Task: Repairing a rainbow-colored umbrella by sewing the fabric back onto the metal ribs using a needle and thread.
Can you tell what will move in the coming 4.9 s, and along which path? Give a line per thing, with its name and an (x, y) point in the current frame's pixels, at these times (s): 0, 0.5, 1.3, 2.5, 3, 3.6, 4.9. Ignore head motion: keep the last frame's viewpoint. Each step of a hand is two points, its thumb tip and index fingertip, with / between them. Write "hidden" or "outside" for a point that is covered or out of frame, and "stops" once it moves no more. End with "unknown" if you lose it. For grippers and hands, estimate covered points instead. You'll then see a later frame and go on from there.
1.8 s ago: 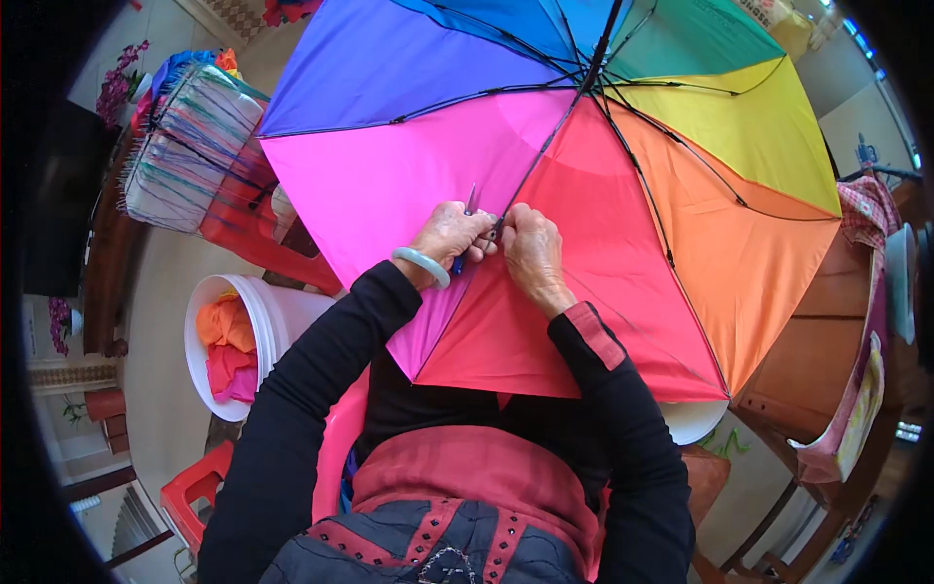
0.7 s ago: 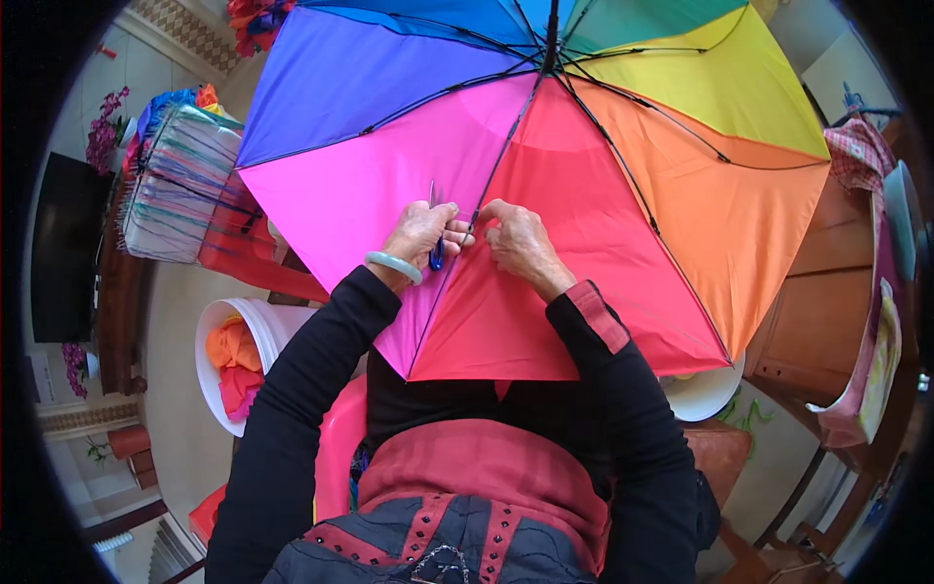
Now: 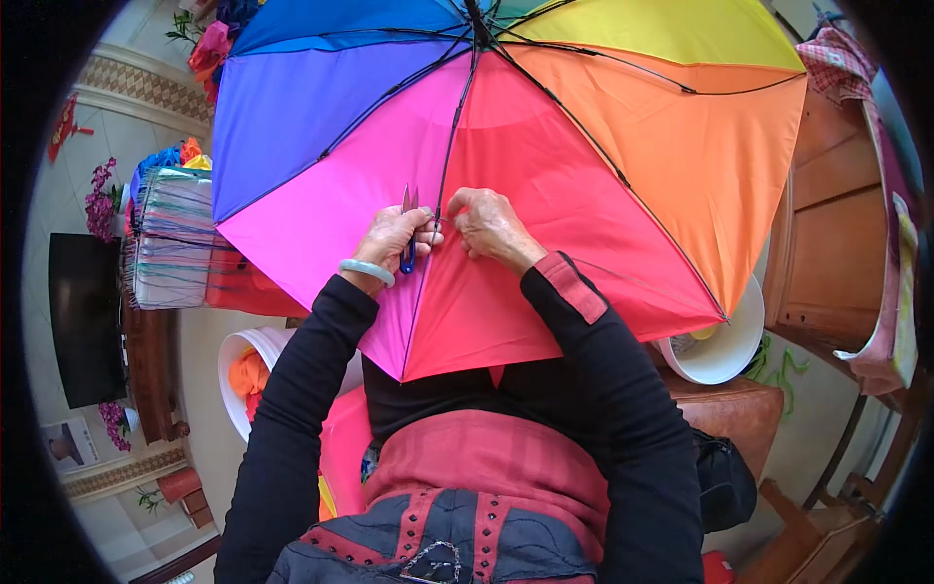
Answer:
blue-handled thread snips: (409, 228) (403, 230) (409, 229) (432, 206) (430, 217) (424, 225) (415, 232)
sewing needle with thread: (445, 216) (444, 216) (443, 218) hidden (465, 187) (458, 205) (460, 213)
left hand: (428, 206)/(431, 218) (417, 204)/(424, 215) (428, 206)/(432, 217) (461, 203)/(458, 218) (443, 210)/(449, 223) (442, 210)/(446, 223) (425, 207)/(434, 218)

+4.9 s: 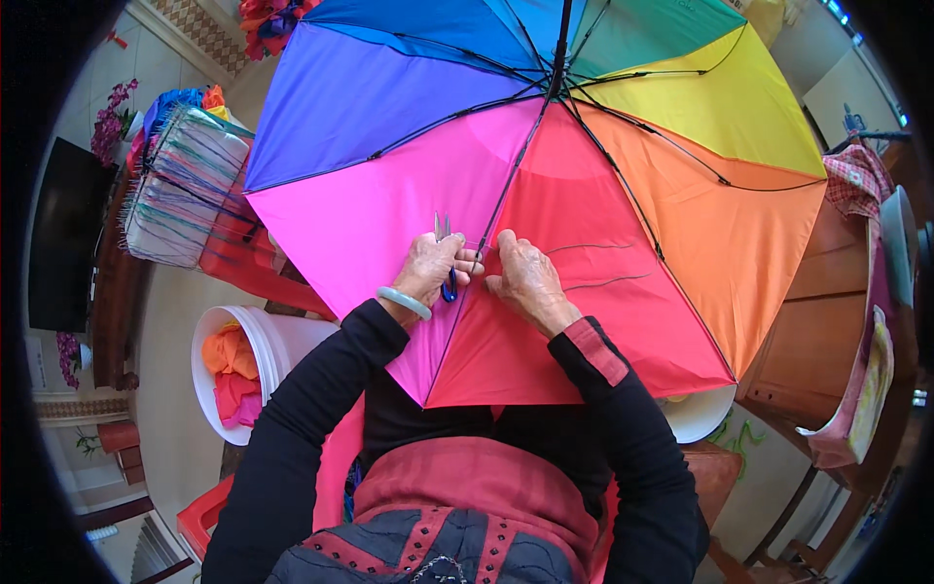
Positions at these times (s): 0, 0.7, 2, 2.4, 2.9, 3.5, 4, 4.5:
blue-handled thread snips: (445, 255) (455, 254) (470, 217) (455, 208) (435, 196) (457, 202) (444, 210) (445, 207)
sewing needle with thread: (493, 248) (497, 245) hidden hidden (462, 217) (829, 201) (482, 217) (543, 192)
left hand: (462, 234)/(466, 246) (479, 241)/(479, 252) (479, 236)/(471, 228) (466, 210)/(466, 208) (452, 199)/(454, 204) (466, 206)/(461, 216) (454, 217)/(451, 223) (455, 219)/(452, 226)
right hand: (493, 280)/(509, 250) (509, 238)/(514, 238) unknown

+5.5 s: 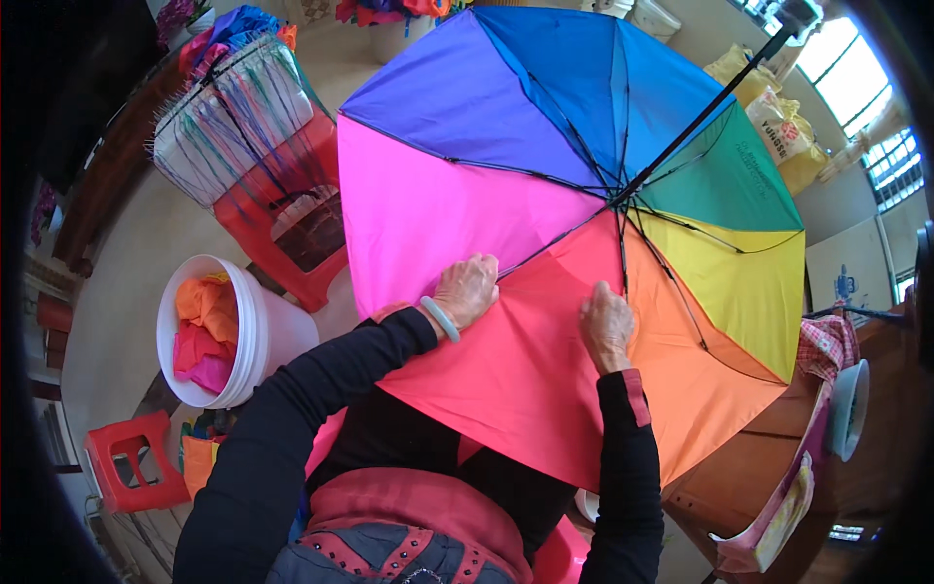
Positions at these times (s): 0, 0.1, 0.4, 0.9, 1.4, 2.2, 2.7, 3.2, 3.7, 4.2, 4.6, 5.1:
blue-handled thread snips: (501, 284) (504, 286) (491, 276) (466, 255) (471, 263) (497, 285) (478, 292) (464, 256) (452, 222) (507, 312) (509, 317) (506, 305)
sewing needle with thread: (595, 289) (614, 287) (604, 279) (486, 283) (775, 285) (860, 477) (833, 467) (802, 456) (769, 443) (704, 432) (704, 429) (579, 318)
left hand: (493, 283)/(485, 273) (498, 289)/(494, 284) (495, 292)/(491, 293) (485, 267)/(483, 272) (487, 275)/(485, 279) (494, 293)/(489, 288) (473, 293)/(465, 290) (487, 296)/(478, 296) (446, 239)/(442, 234) (508, 327)/(496, 313) (503, 325)/(496, 314) (503, 316)/(497, 312)
right hand: (583, 302)/(593, 300) (605, 301)/(614, 301) (600, 286)/(604, 282) (495, 297)/(491, 287) (786, 288)/(779, 285) (865, 476)/(867, 478) unknown

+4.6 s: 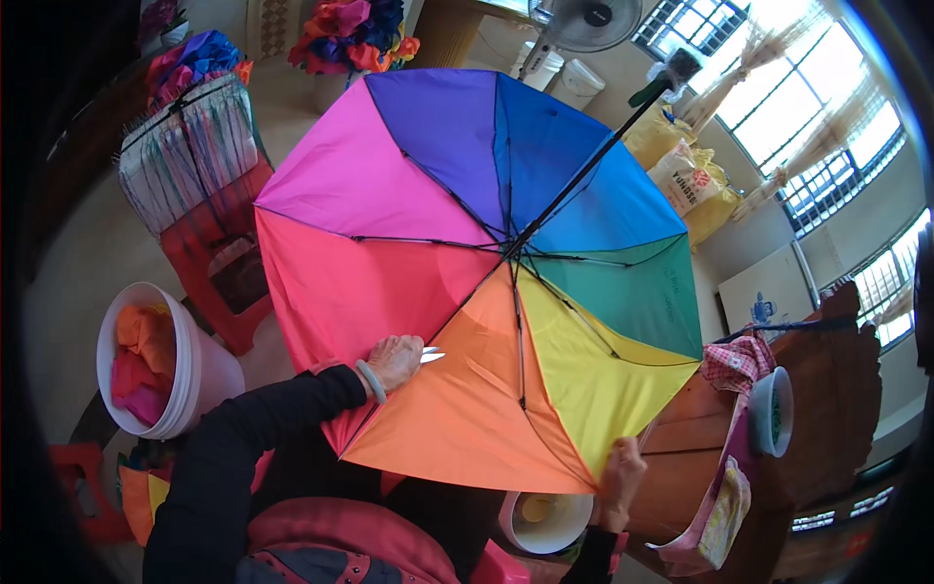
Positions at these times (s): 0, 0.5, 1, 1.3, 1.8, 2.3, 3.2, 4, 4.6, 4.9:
blue-handled thread snips: (423, 355) (420, 343) (407, 346) (403, 345) (401, 347) (389, 349) (394, 350) (413, 341) (399, 353) (399, 351)
sewing needle with thread: (619, 444) (485, 350) (434, 344) (429, 350) (426, 354) (425, 355) (424, 352) (789, 493) (436, 354) (429, 353)
left hand: (418, 361)/(411, 352) (417, 353)/(412, 349) (414, 357)/(411, 361) (416, 348)/(410, 360) (422, 347)/(419, 360) (404, 340)/(403, 349) (416, 344)/(413, 353) (430, 359)/(416, 359) (419, 348)/(415, 361) (419, 347)/(415, 362)
right hand: (624, 447)/(622, 444) (490, 355)/(491, 354) (436, 360)/(441, 356) (432, 368)/(435, 364) (432, 357)/(434, 359) (436, 362)/(434, 358) (431, 359)/(429, 357) (763, 460)/(762, 452) (444, 361)/(449, 358) (431, 370)/(438, 365)

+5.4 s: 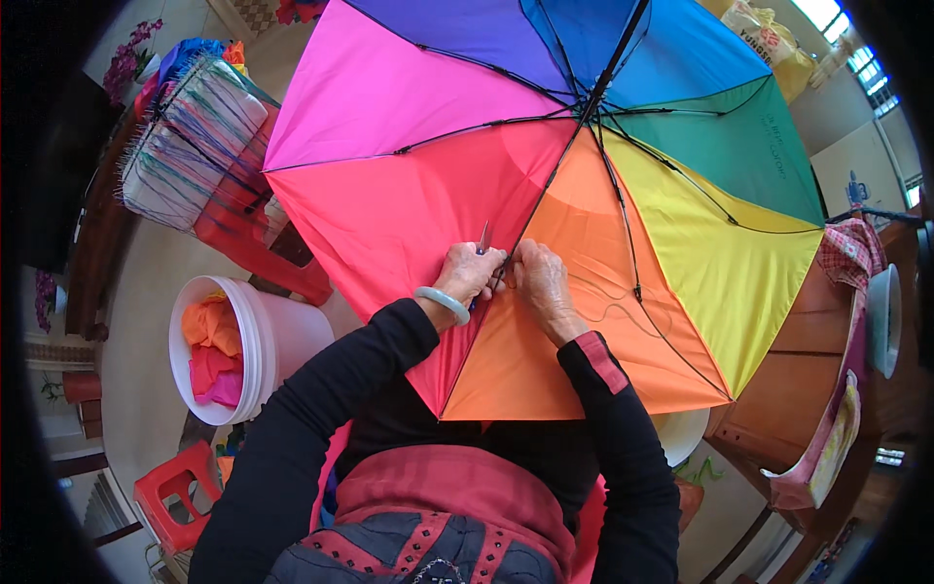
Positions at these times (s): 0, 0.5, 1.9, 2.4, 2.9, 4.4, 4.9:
rainbow umbrella: (585, 121) (585, 122) (576, 123) (612, 124) (587, 119) stops
blue-handled thread snips: (479, 258) (468, 265) (472, 266) (511, 255) hidden (465, 218) hidden
sewing needle with thread: (512, 255) (516, 266) (588, 252) hidden hidden (524, 228) (557, 226)
left hand: (503, 250)/(501, 265) (484, 246)/(487, 259) (501, 256)/(501, 265) (494, 274)/(486, 262) (487, 238)/(487, 234) (481, 228)/(477, 234) (485, 232)/(475, 227)
right hand: (516, 263)/(524, 258) (515, 296)/(531, 271) (609, 254)/(604, 256) unknown

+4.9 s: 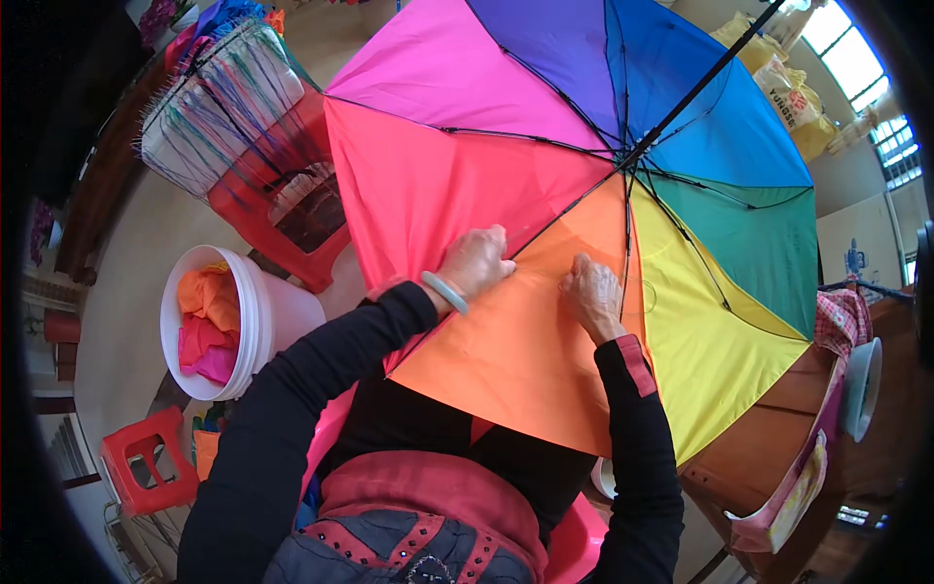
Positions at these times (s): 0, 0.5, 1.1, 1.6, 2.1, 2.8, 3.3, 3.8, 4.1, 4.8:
blue-handled thread snips: hidden hidden (475, 233) (488, 238) (513, 255) (497, 263) (485, 230) (474, 199) (509, 263) (527, 274)
sewing needle with thread: (575, 261) (635, 254) (503, 254) (872, 320) (870, 429) (867, 483) (862, 505) (794, 419) (722, 383) (721, 393)
left hand: (507, 257)/(497, 250) (519, 256)/(514, 252) (500, 234)/(501, 243) (507, 247)/(501, 253) (512, 264)/(506, 260) (487, 266)/(482, 258) (499, 267)/(491, 266) (466, 207)/(462, 200) (509, 288)/(492, 270) (510, 285)/(506, 279)
right hand: (576, 274)/(584, 275) (636, 259)/(638, 259) (505, 260)/(504, 256) (891, 341)/(891, 315) (879, 443)/(886, 423) (860, 485)/(867, 470) (838, 492)/(844, 479) (797, 419)/(796, 415) (728, 383)/(725, 382) (723, 395)/(719, 391)

